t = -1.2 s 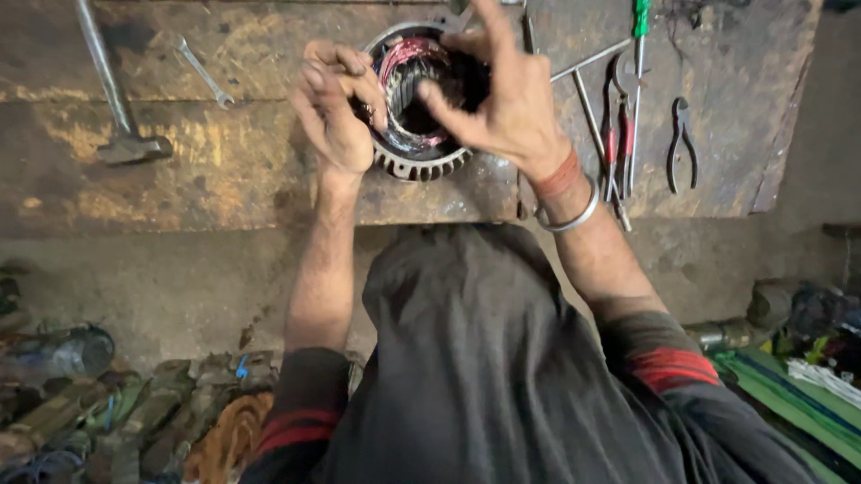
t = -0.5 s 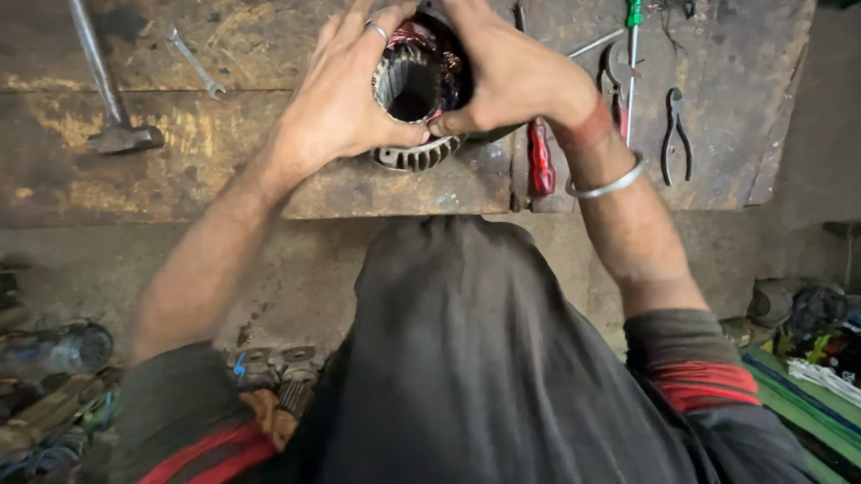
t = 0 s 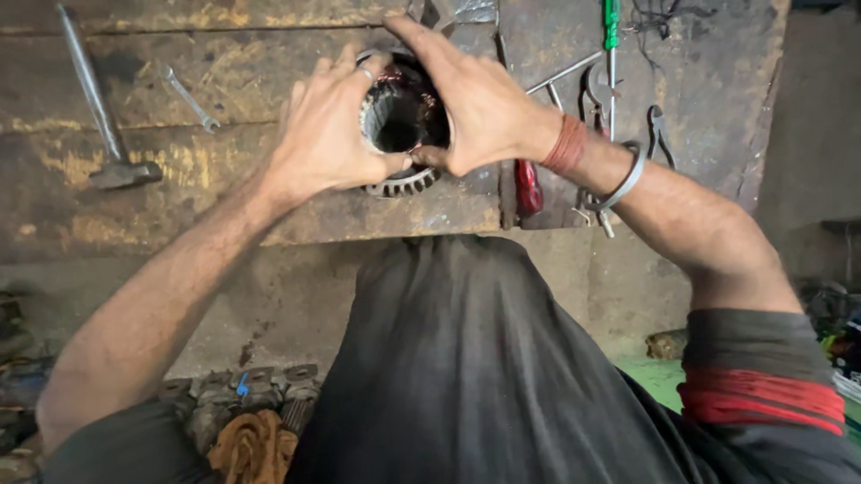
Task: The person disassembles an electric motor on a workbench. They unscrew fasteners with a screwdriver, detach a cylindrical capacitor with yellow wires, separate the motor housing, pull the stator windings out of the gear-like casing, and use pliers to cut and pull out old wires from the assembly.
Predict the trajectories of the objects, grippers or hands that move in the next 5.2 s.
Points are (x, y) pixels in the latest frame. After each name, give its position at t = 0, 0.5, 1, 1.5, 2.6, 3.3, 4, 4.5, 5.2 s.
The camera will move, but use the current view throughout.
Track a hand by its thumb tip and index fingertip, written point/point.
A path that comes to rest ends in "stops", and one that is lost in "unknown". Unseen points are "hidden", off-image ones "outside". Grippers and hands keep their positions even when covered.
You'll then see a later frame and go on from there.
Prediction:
red-handled cutting pliers: (599, 110) (599, 110) (599, 110) (599, 110) (627, 132) (579, 110) (399, 120) (422, 134) (449, 181)
copper stator windings: (404, 113) (402, 111) (400, 118) (399, 119) (375, 111) (395, 105) (387, 113) (413, 129) hidden
left hand: (402, 163)/(378, 58) (404, 164)/(393, 50) (402, 161)/(387, 57) (392, 130)/(392, 69) (381, 125)/(372, 116) (380, 124)/(382, 116) (374, 136)/(358, 33) (447, 197)/(368, 29) (477, 135)/(407, 81)
right hand: (417, 151)/(390, 14) (419, 142)/(406, 21) (421, 159)/(386, 35) (423, 152)/(391, 31) (636, 159)/(650, 162) (856, 294)/(721, 243) (571, 236)/(482, 209) (485, 187)/(484, 55) (443, 264)/(501, 53)

